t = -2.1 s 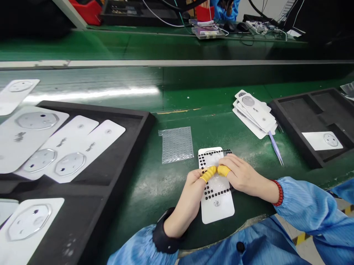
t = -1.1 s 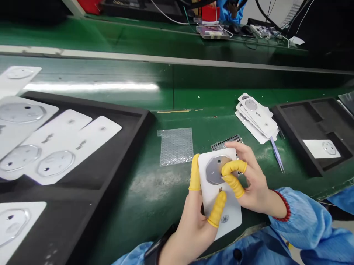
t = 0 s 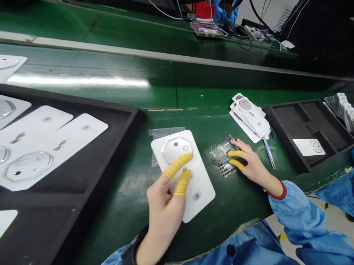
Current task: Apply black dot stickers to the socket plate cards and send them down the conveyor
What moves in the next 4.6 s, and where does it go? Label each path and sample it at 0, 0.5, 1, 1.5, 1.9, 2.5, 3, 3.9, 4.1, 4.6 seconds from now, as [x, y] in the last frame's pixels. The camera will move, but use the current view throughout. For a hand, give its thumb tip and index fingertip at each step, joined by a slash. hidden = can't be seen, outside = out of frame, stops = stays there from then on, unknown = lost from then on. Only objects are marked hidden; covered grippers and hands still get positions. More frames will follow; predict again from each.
clear sheet of black dot stickers: [224, 155] [214, 162] [225, 165] [216, 164] [222, 154] stops
white plate card with grey octagon: [184, 175] [204, 179] [204, 179] [204, 179] [204, 176] [219, 186] [222, 191] [220, 199] [219, 199] [216, 200]
left hand: [190, 168]/[182, 154] [217, 171]/[215, 179] [207, 170]/[203, 179] [201, 161]/[197, 165] [206, 175]/[173, 148] [212, 198]/[217, 197] [219, 199]/[224, 188] [213, 189]/[216, 179] [214, 187]/[212, 171] [210, 186]/[201, 163]
right hand: [232, 159]/[229, 154] [230, 177]/[224, 169] [216, 185]/[210, 192] [223, 162]/[218, 164] [230, 158]/[229, 157] [217, 175]/[216, 175] [219, 176]/[224, 154] [219, 179]/[215, 166] [220, 180]/[213, 166] [217, 180]/[213, 166]

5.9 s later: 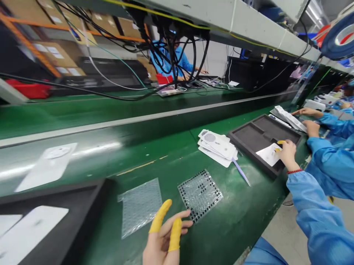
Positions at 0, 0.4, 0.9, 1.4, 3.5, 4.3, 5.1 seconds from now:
clear sheet of black dot stickers: [200, 195] [200, 195] [200, 195] [190, 229] [193, 197] stops
white plate card with grey octagon: [217, 144] [218, 145] [156, 218] [181, 244] [183, 228] [187, 227] [186, 236]
right hand: [274, 145]/[274, 142] [223, 143]/[225, 139] [199, 206]/[194, 193] [209, 205]/[197, 210] [186, 218]/[177, 222] [185, 234]/[199, 194] [183, 226]/[194, 194]

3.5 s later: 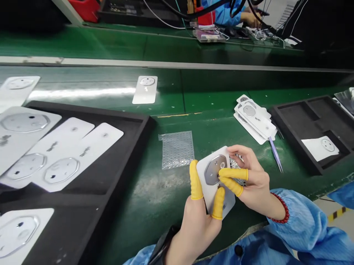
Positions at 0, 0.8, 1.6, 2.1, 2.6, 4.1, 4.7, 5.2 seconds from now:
clear sheet of black dot stickers: [236, 162] [236, 162] [236, 162] [236, 162] [236, 162] [222, 191] [221, 192] [222, 188]
white plate card with grey octagon: [217, 184] [224, 186] [222, 193] [220, 199] [217, 201] [223, 202] stops
left hand: [220, 194]/[189, 163] [221, 198]/[202, 165] [223, 198]/[201, 160] [220, 191]/[204, 158] [223, 184]/[211, 170] [224, 177]/[220, 192] [220, 185]/[216, 194] [220, 180]/[218, 189]
right hand: [223, 178]/[219, 179] [224, 192]/[241, 161] [221, 185]/[233, 158] [223, 187]/[230, 160] [220, 184]/[224, 163] [229, 182]/[220, 188] [230, 179]/[225, 185] [229, 178]/[221, 181]

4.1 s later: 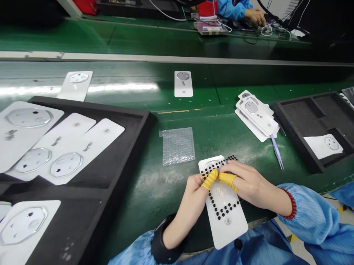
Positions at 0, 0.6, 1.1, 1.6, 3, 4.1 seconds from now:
clear sheet of black dot stickers: [221, 188] [220, 188] [220, 184] [228, 166] stops
white plate card with grey octagon: [222, 202] [222, 202] [222, 202] hidden [216, 184] [219, 190]
left hand: [223, 174]/[219, 188] [219, 182]/[215, 191] [220, 177]/[218, 186] unknown
right hand: [229, 179]/[219, 185] [230, 176]/[225, 181] [229, 175]/[221, 178] [243, 159]/[242, 160] [222, 181]/[239, 168] [224, 180]/[237, 163]

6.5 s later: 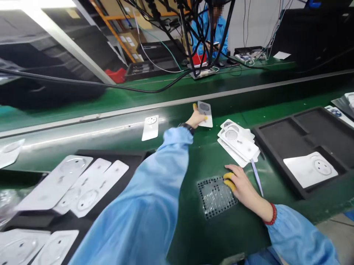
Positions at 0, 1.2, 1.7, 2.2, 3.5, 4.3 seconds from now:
clear sheet of black dot stickers: [217, 196] hidden hidden [208, 212] stops
white plate card with grey octagon: [205, 114] hidden hidden hidden [197, 213] [194, 231]
right hand: [226, 181]/[223, 180] [203, 206]/[202, 208] unknown

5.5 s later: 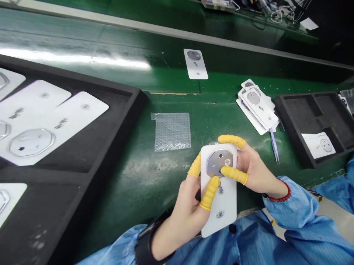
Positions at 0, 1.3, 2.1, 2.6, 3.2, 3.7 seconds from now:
clear sheet of black dot stickers: hidden [214, 168] [211, 162] [239, 170] stops
white plate card with grey octagon: [218, 188] [216, 187] [197, 169] [214, 177] [215, 181] [219, 193]
left hand: [217, 182]/[213, 155] [214, 165]/[213, 171] [202, 160]/[196, 152] [211, 177]/[211, 179] [208, 181]/[212, 188] [223, 183]/[219, 162]
right hand: [222, 171]/[220, 142] [227, 163]/[222, 171] [228, 161]/[221, 162] [224, 166]/[220, 168] [217, 168]/[221, 158] [217, 166]/[218, 141]

